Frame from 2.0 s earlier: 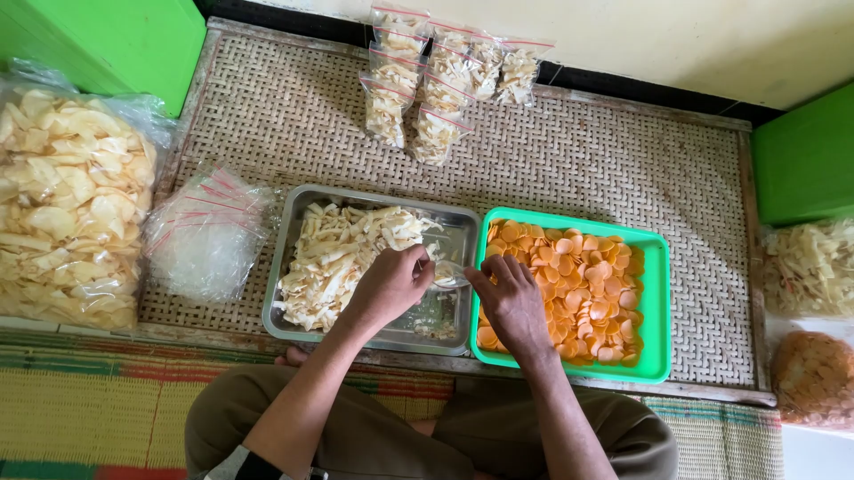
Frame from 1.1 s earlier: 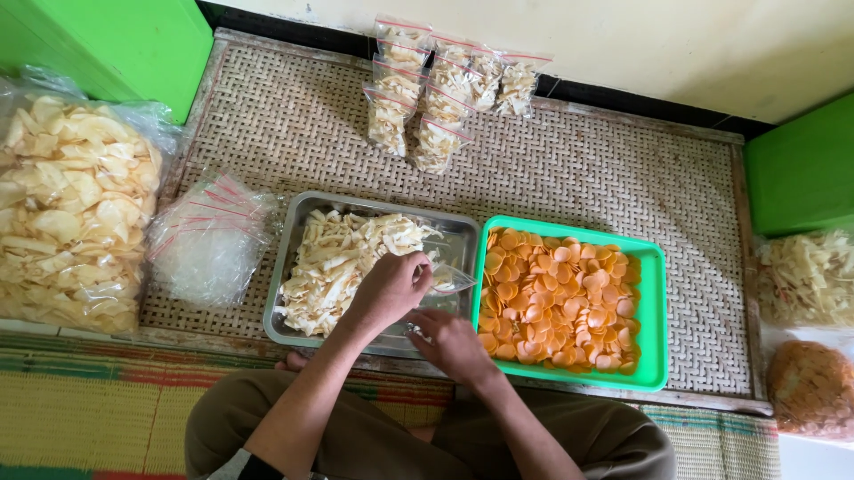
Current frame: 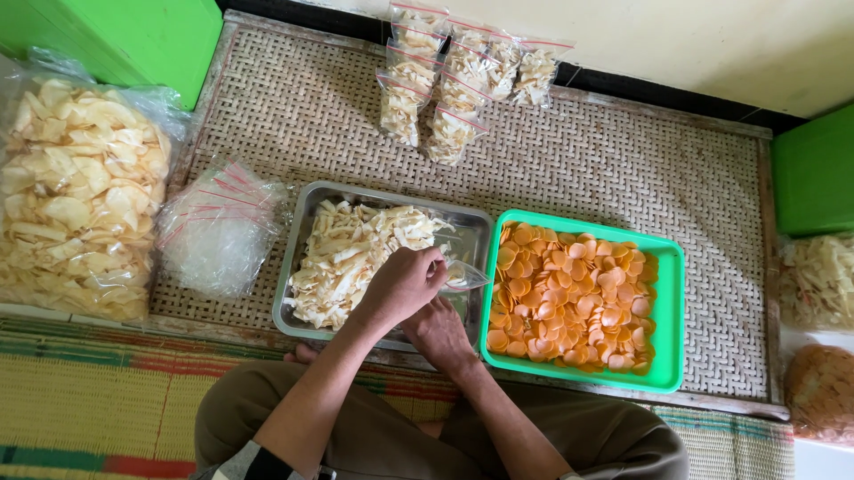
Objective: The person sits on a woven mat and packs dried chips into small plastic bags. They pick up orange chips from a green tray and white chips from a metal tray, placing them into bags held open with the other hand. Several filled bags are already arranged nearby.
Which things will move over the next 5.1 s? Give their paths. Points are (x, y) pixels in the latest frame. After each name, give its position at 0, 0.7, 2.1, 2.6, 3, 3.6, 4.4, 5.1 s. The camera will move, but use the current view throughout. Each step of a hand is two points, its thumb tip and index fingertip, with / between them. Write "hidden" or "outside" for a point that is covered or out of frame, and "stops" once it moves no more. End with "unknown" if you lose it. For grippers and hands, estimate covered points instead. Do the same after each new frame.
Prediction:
right hand: (405, 319)/(410, 317) (426, 320)/(430, 324) (470, 283)/(472, 285) (459, 324)/(459, 313) (456, 312)/(449, 307) (447, 317)/(439, 311) (438, 321)/(436, 310) (444, 319)/(449, 319)

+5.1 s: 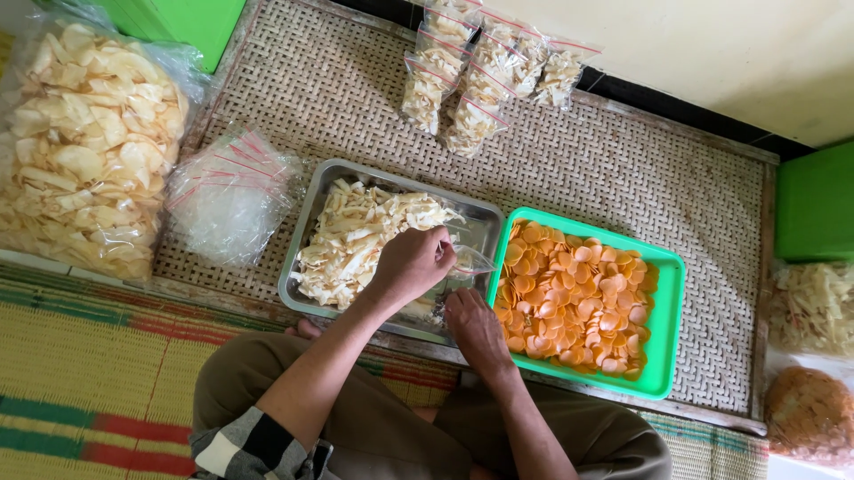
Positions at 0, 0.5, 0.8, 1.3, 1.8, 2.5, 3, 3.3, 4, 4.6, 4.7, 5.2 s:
left hand: (449, 251)/(445, 257) (457, 250)/(451, 260) (455, 249)/(449, 259) (452, 247)/(449, 256) (449, 249)/(447, 258) (451, 251)/(448, 258) (453, 253)/(449, 261) (457, 252)/(451, 262) (466, 258)/(462, 266) (465, 254)/(454, 256) (464, 252)/(452, 259) (463, 255)/(460, 252)
right hand: (447, 311)/(451, 311) (480, 268)/(488, 265) (496, 266)/(495, 264) (433, 320)/(433, 308) (433, 313)/(435, 308) (430, 312)/(433, 311) (459, 300)/(465, 304) (471, 302)/(477, 304) (488, 271)/(493, 275) (487, 280)/(486, 280) (487, 281)/(486, 282) (491, 282)/(488, 271)

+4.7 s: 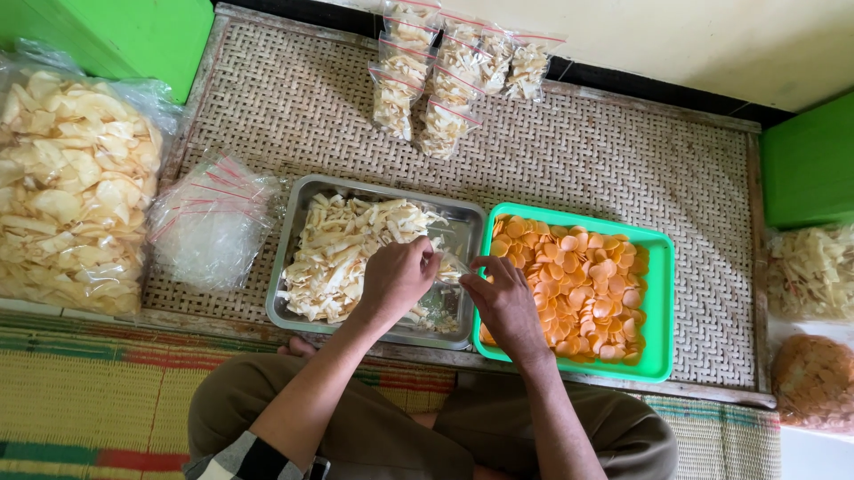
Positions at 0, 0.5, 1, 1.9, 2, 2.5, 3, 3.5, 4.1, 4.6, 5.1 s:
left hand: (438, 257)/(428, 265) (439, 260)/(436, 257) (436, 256)/(438, 253) (438, 258)/(439, 257) (439, 259)/(438, 257) (441, 262)/(443, 259) (445, 261)/(443, 260) (447, 264)/(446, 262) (449, 263)/(444, 265) stops
right hand: (465, 284)/(465, 285) (468, 284)/(464, 274) (420, 314)/(422, 302) (432, 316)/(432, 311) (438, 314)/(438, 307) (443, 317)/(443, 308) (475, 275)/(486, 284) (471, 273)/(472, 273) (471, 287)/(470, 287) (466, 295)/(466, 296) (466, 295)/(473, 285)

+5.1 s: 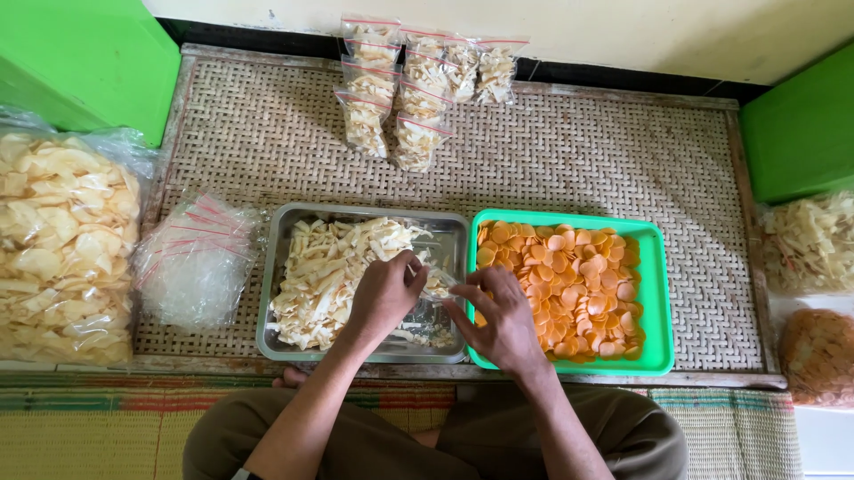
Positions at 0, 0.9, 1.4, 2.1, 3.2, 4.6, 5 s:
right hand: (445, 302)/(450, 291) (395, 338)/(397, 329) (415, 330)/(419, 332) (466, 296)/(466, 296) (456, 294)/(456, 280) (418, 334)/(423, 330) (455, 295)/(462, 289)

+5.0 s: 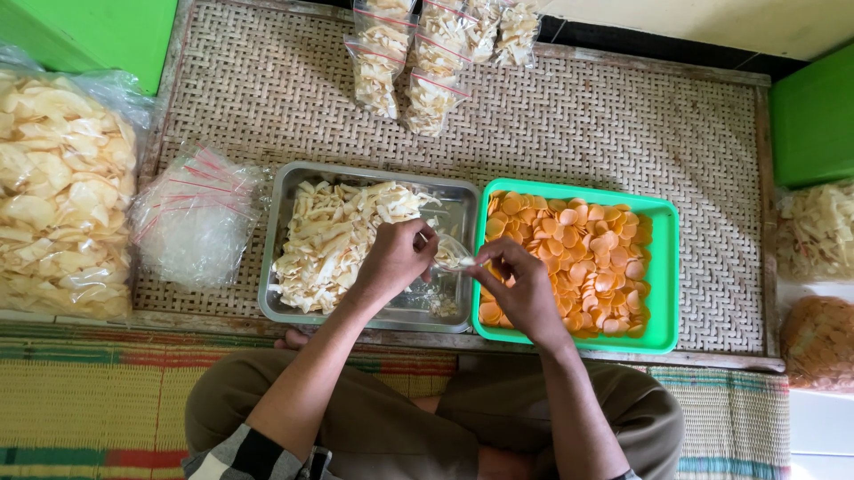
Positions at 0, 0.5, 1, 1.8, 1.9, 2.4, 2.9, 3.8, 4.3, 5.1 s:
right hand: (469, 271)/(476, 265) (449, 259)/(456, 255) (455, 259)/(457, 261) (454, 263)/(453, 256) (457, 279)/(456, 264) (461, 269)/(458, 253) (407, 304)/(398, 301) (441, 305)/(442, 300) (462, 256)/(464, 253) (461, 288)/(457, 275)

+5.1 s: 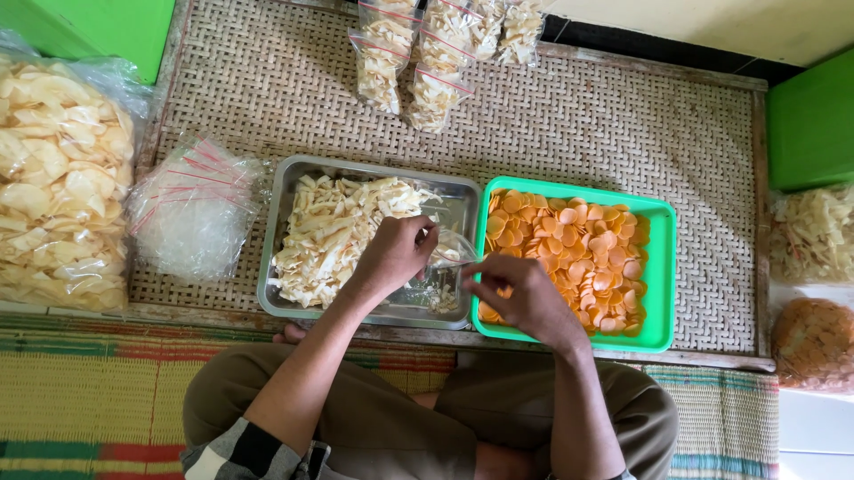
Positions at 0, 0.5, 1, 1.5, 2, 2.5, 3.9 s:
right hand: (463, 286)/(459, 273) (405, 293)/(413, 299) (408, 286)/(415, 295) (404, 290)/(409, 291) (408, 290)/(413, 289) (495, 261)/(498, 262) (412, 292)/(411, 293)

